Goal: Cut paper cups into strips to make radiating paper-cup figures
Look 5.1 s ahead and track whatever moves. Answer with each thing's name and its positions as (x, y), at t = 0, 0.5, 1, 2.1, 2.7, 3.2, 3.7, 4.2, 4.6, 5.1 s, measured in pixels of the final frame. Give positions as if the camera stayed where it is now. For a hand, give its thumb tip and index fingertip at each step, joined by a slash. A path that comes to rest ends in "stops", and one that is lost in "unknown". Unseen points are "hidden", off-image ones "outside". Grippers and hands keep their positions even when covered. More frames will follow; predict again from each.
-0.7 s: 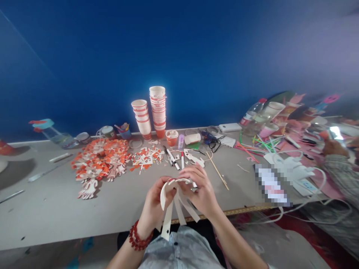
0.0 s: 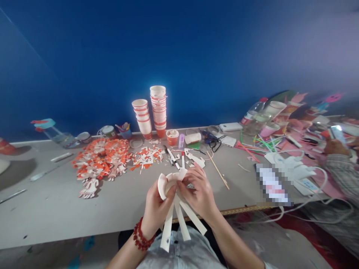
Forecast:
red and white paper cup cut into radiating strips: (175, 192) (175, 195) (175, 196) (171, 201) (173, 199) (173, 196) (175, 197) (175, 201) stops
left hand: (175, 187)/(175, 180) (175, 189)/(174, 181) (177, 194)/(176, 185) (171, 195)/(171, 184) (173, 196)/(171, 184) (175, 188)/(172, 184) (178, 190)/(175, 186) (178, 198)/(174, 184) stops

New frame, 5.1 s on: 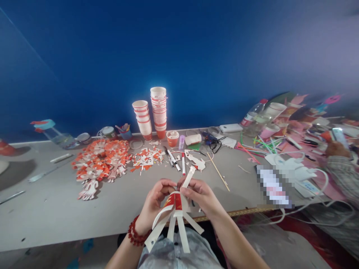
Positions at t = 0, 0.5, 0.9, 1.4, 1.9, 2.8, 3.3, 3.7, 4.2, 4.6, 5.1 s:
red and white paper cup cut into radiating strips: (174, 203) (174, 202) (176, 205) (178, 211) (178, 212) (172, 194) (165, 184) (167, 183) (169, 181) (167, 188) (165, 183)
left hand: (178, 200)/(174, 186) (177, 193)/(175, 195) (177, 201)/(179, 198) (176, 204)/(179, 203) (179, 207)/(179, 207) (171, 193)/(168, 194) (166, 185)/(164, 179) (171, 214)/(164, 176) (149, 178)/(162, 178) (162, 186)/(163, 184) (161, 183)/(161, 178)
right hand: (180, 187)/(179, 189) (186, 191)/(182, 183) (180, 194)/(179, 193) (183, 195)/(181, 199) (183, 196)/(184, 201) (195, 180)/(194, 166) (195, 204)/(181, 184) (181, 185)/(179, 186) (183, 183)/(180, 184) (181, 187)/(179, 187) (184, 184)/(183, 174)

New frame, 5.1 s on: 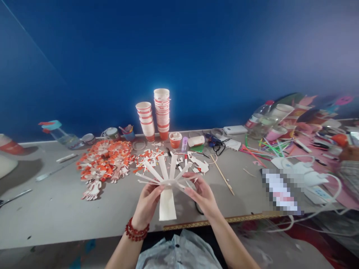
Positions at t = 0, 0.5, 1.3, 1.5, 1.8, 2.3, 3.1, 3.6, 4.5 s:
red and white paper cup cut into radiating strips: (168, 185) (168, 186) (174, 180) (169, 181) (168, 181) (167, 185) (161, 192) (160, 194) (160, 196)
left hand: (164, 185)/(164, 180) (163, 184)/(162, 180) (167, 198)/(161, 177) (163, 190)/(161, 176) (160, 180)/(163, 175) (163, 177)/(167, 176) (155, 198)/(162, 191) (155, 199)/(161, 197) (159, 195)/(158, 198)
right hand: (187, 188)/(186, 177) (185, 181)/(194, 160) (179, 179)/(179, 180) (173, 182)/(171, 184) (179, 191)/(176, 186) (171, 185)/(164, 181) (165, 201)/(161, 197) (165, 202)/(160, 200) (165, 197)/(165, 197)

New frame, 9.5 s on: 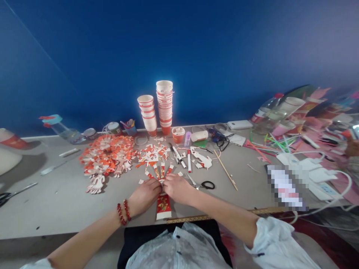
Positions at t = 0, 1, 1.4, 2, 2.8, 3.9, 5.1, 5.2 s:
red and white paper cup cut into radiating strips: (163, 190) (162, 189) (163, 189) (168, 180) (171, 186) stops
left hand: (161, 192)/(162, 195) (161, 192)/(161, 195) (158, 194)/(163, 196) (159, 183)/(160, 186) (170, 186)/(169, 188) (170, 189)/(172, 189) (170, 183)/(172, 181) (171, 180)/(172, 180)
right hand: (165, 188)/(167, 190) (164, 189)/(167, 191) (167, 190)/(167, 191) (168, 183)/(169, 186) (176, 190)/(178, 190) (175, 191)/(174, 191) (177, 194)/(176, 192) (175, 188)/(171, 186)

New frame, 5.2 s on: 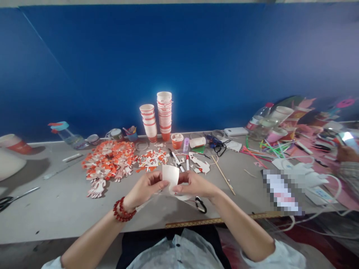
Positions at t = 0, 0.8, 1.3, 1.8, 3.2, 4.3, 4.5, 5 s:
red and white paper cup cut into radiating strips: (170, 187) (174, 198) (173, 201) (167, 186) (170, 182) stops
left hand: (170, 182)/(171, 182) (171, 185)/(175, 182) (171, 179)/(168, 185) (140, 168)/(157, 179) (158, 201)/(163, 185) (168, 190)/(169, 188) stops
right hand: (173, 189)/(170, 189) (176, 185)/(172, 188) (175, 181)/(181, 188) (184, 165)/(180, 167) (178, 180)/(179, 184) (173, 186)/(172, 191) stops

